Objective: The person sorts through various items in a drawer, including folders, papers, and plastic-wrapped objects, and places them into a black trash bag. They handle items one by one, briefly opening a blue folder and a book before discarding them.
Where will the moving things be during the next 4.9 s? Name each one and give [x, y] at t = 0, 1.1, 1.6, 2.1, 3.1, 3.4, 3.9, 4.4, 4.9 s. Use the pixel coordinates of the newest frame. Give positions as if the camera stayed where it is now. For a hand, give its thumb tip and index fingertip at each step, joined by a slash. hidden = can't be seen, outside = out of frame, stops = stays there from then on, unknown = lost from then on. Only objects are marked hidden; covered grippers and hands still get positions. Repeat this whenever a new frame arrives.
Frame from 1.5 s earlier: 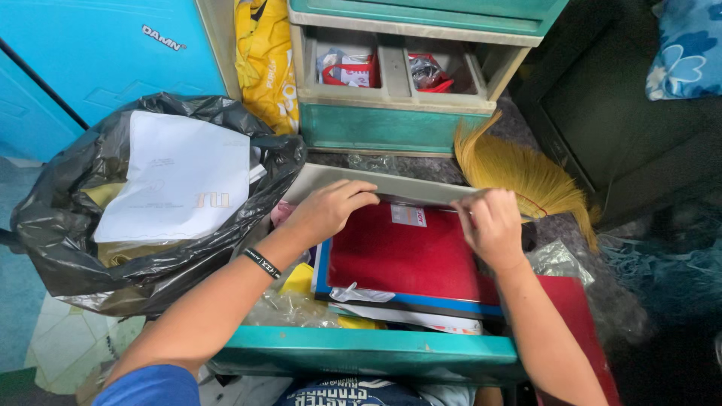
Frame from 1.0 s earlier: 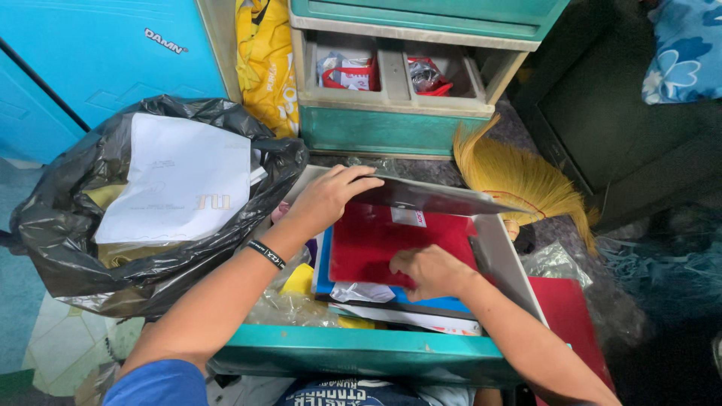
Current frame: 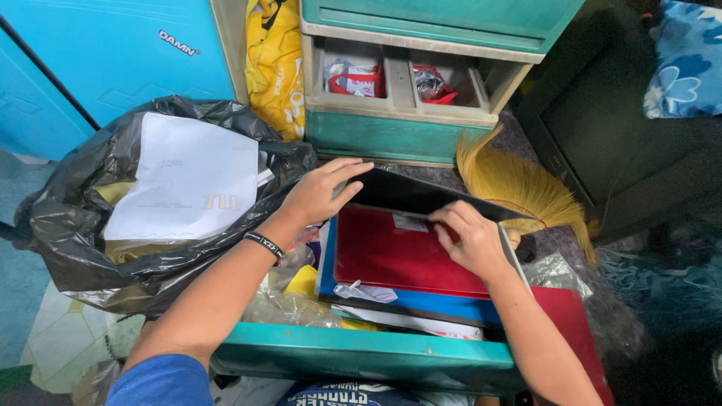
black folder: [429, 194] [339, 139] [175, 197] [163, 198] [155, 175] [143, 189] [110, 187] [162, 199] [179, 195]
black trash bag: [160, 214] [160, 214] [160, 214] [160, 214] [160, 205] [167, 203] [167, 203] [162, 192] [195, 198]
small crumpled white paper: [363, 292] [363, 292] [363, 292] [330, 301] [340, 298] stops
left hand: [360, 186]/[370, 165] [233, 136]/[264, 118] [124, 267]/[148, 235] [250, 216]/[245, 190] [254, 185]/[240, 152] [224, 220]/[251, 185] [235, 196]/[251, 186] [278, 192]/[255, 167] [119, 203]/[107, 197]
right hand: [436, 230]/[433, 220] [376, 320]/[363, 291] [373, 315]/[359, 287] [343, 323]/[328, 290] [306, 160]/[304, 158] [321, 158]/[315, 154] [327, 164]/[324, 121] [313, 171]/[291, 101] [322, 177]/[290, 114]

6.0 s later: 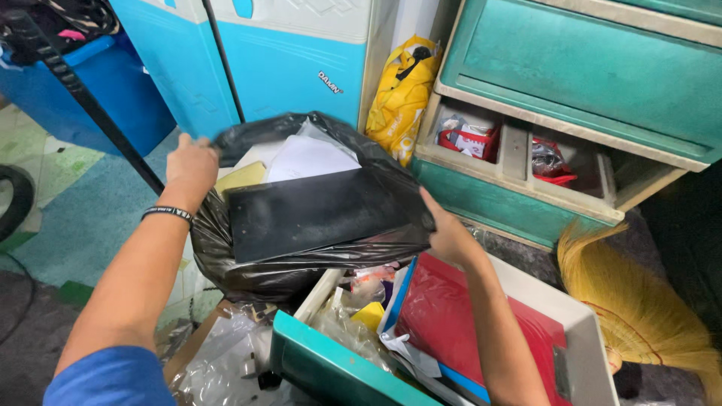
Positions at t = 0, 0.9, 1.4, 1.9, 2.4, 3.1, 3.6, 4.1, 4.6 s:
black trash bag: [307, 209] [292, 210] [302, 204] [290, 197] [305, 220] stops
red plastic-wrapped folder: [479, 327] [479, 327] [479, 327] [479, 327] [490, 341] [538, 291] [611, 235] outside outside
blue folder: [399, 295] [399, 295] [399, 295] [399, 295] [399, 295] [399, 295] [399, 295] [489, 351] [493, 341]
small crumpled white paper: [411, 353] [411, 353] [411, 353] [411, 353] [411, 353] [411, 353] [411, 353] [427, 330] [442, 309]
left hand: [213, 152]/[212, 147] [166, 158]/[184, 140] [199, 180]/[203, 141] [355, 275]/[369, 267] [414, 357]/[451, 325] [465, 254]/[466, 225] [453, 257]/[456, 233] [448, 394]/[491, 370] [460, 381]/[477, 362]
right hand: [438, 236]/[425, 186] [436, 250]/[417, 192] [437, 260]/[413, 202] [434, 255]/[424, 199] [560, 298]/[570, 242] [599, 333]/[597, 321] [699, 303]/[708, 297] outside outside

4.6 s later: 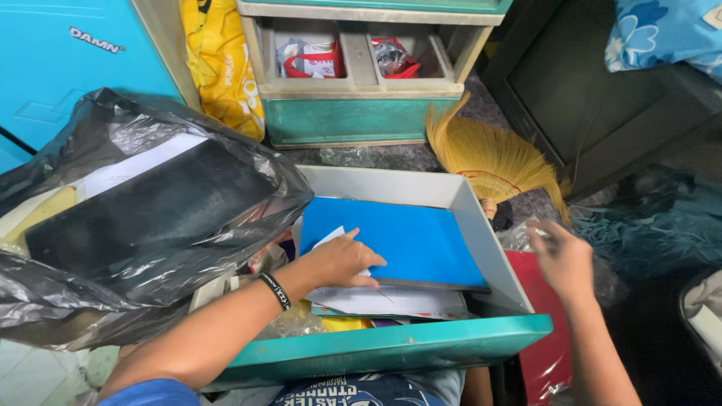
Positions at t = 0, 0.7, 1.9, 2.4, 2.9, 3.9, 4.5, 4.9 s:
blue folder: [389, 242] [376, 217] [357, 202] [381, 158] [391, 154] [384, 175] [380, 184] [376, 187]
white signed document: hidden hidden hidden [335, 169] [330, 182] [398, 197] [378, 211] [378, 212]
left hand: [374, 290]/[383, 266] [355, 195]/[349, 199] [344, 209]/[330, 156] [299, 182]/[304, 150] [277, 155]/[260, 100] [343, 209]/[341, 210] [332, 232]/[342, 213] [331, 230]/[337, 206]
right hand: [530, 235]/[532, 224] [431, 226]/[424, 217] [351, 230]/[354, 187] [461, 163]/[453, 159] [519, 154]/[508, 142] [490, 169]/[497, 137] [474, 191]/[497, 168] [415, 212]/[434, 192]

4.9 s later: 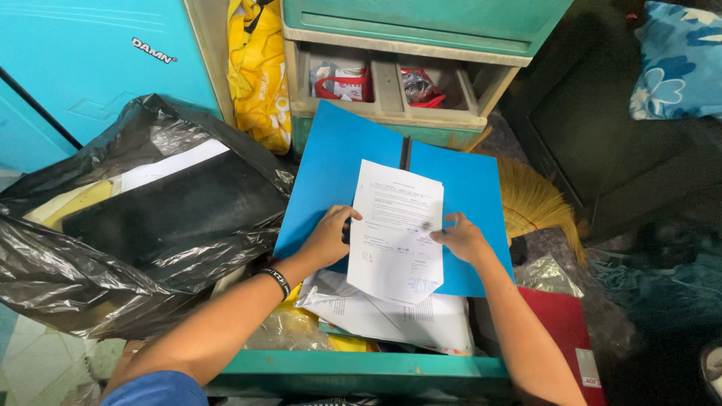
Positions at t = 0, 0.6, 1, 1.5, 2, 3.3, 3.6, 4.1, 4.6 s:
blue folder: [397, 209] [399, 207] [401, 207] [401, 205] [397, 188] [613, 338] [559, 354] [576, 345] [576, 345]
white signed document: [396, 232] [402, 216] [448, 208] [463, 214] [462, 200] hidden hidden hidden hidden
printed sheet with yellow tape-measure picture: [393, 318] [393, 318] [393, 318] [393, 318] [393, 318] [403, 287] [393, 291] [404, 191] [359, 175]
left hand: [349, 246]/[357, 223] [353, 236]/[367, 210] [329, 211]/[324, 171] [315, 205]/[303, 162] [323, 185]/[310, 139] [354, 303]/[380, 253] [345, 332]/[383, 295] [346, 201]/[345, 197] [320, 183]/[322, 172]
right hand: [432, 236]/[451, 218] [437, 223]/[455, 214] [483, 211]/[487, 210] [498, 216]/[498, 213] [498, 204]/[498, 200] [602, 356]/[604, 312] [542, 323]/[578, 303] [478, 205]/[484, 201] [400, 328]/[382, 272]

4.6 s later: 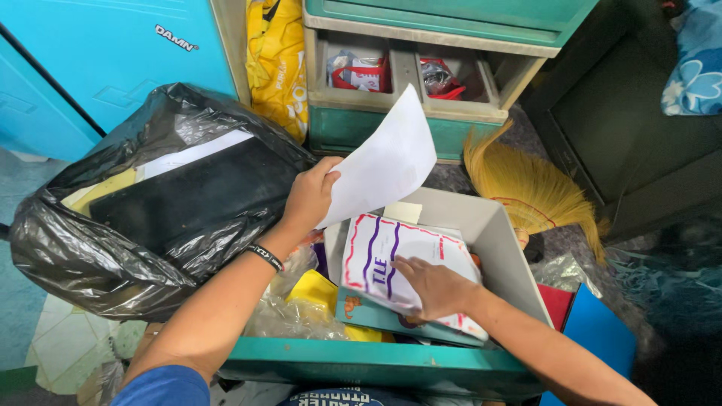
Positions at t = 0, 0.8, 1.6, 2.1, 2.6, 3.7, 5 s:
printed sheet with yellow tape-measure picture: [381, 164] [400, 205] [328, 249] [384, 198] [403, 192] [193, 179] [217, 186]
white T.L.E. paper with purple and red lines: [408, 271] [438, 257] [545, 194] [503, 177] [452, 254] [203, 189] hidden
turquoise cartoon baby book: [395, 317] [395, 317] [395, 317] [395, 317] [395, 317] [395, 317] [421, 278]
left hand: [338, 171]/[340, 160] [360, 210]/[357, 211] [337, 167]/[331, 178] [332, 163]/[335, 118] [354, 181]/[351, 127] [152, 196]/[120, 174] [401, 263]/[384, 234]
right hand: [414, 319]/[397, 263] [433, 282]/[419, 252] [568, 213]/[563, 193] [504, 189]/[494, 171] [467, 176]/[443, 168] [437, 197]/[434, 188] [458, 239]/[468, 248]

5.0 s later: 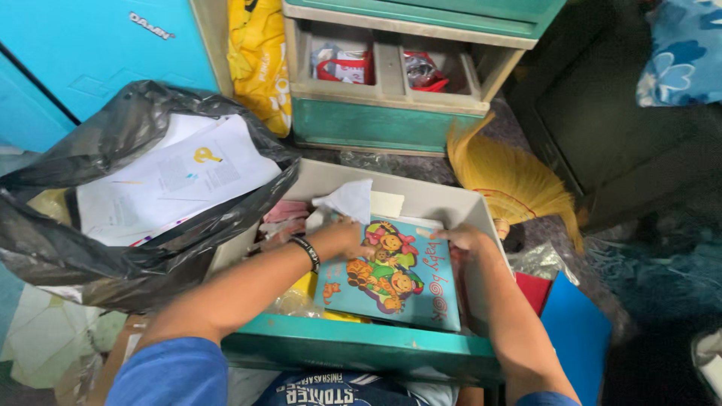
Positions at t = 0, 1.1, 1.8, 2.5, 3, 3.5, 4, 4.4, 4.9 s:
turquoise cartoon baby book: [389, 271] [390, 247] [378, 254] [380, 251] [385, 252] [391, 257] [396, 241] [437, 229] [571, 276]
left hand: [374, 257]/[358, 228] [369, 255]/[393, 238] [356, 228]/[386, 230] [370, 204]/[383, 191] [355, 265]/[386, 218] [346, 222]/[343, 218] [357, 216]/[359, 211] [362, 181]/[378, 192] [352, 323]/[383, 272]
right hand: [433, 232]/[444, 241] [469, 171]/[474, 160] [384, 304]/[386, 280] [410, 232]/[406, 230] [447, 214]/[446, 219] [429, 244]/[439, 256] [435, 225]/[456, 233] [508, 226]/[499, 231] [606, 321]/[605, 313]

